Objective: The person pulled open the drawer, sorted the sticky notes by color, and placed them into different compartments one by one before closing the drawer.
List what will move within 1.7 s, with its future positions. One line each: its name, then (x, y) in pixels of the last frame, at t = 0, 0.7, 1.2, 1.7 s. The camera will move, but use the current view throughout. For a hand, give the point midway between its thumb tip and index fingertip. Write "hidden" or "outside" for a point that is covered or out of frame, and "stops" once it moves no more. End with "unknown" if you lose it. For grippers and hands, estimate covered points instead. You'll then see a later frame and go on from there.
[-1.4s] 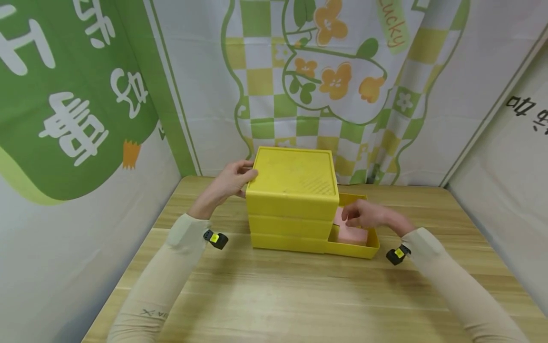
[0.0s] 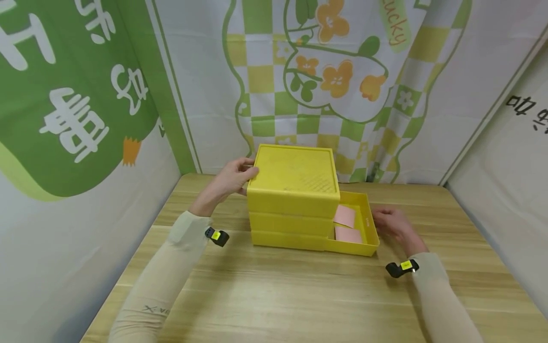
yellow plastic drawer: (354, 227) (343, 225) (331, 235) hidden
right hand: (360, 212) (347, 211) (327, 209) unknown

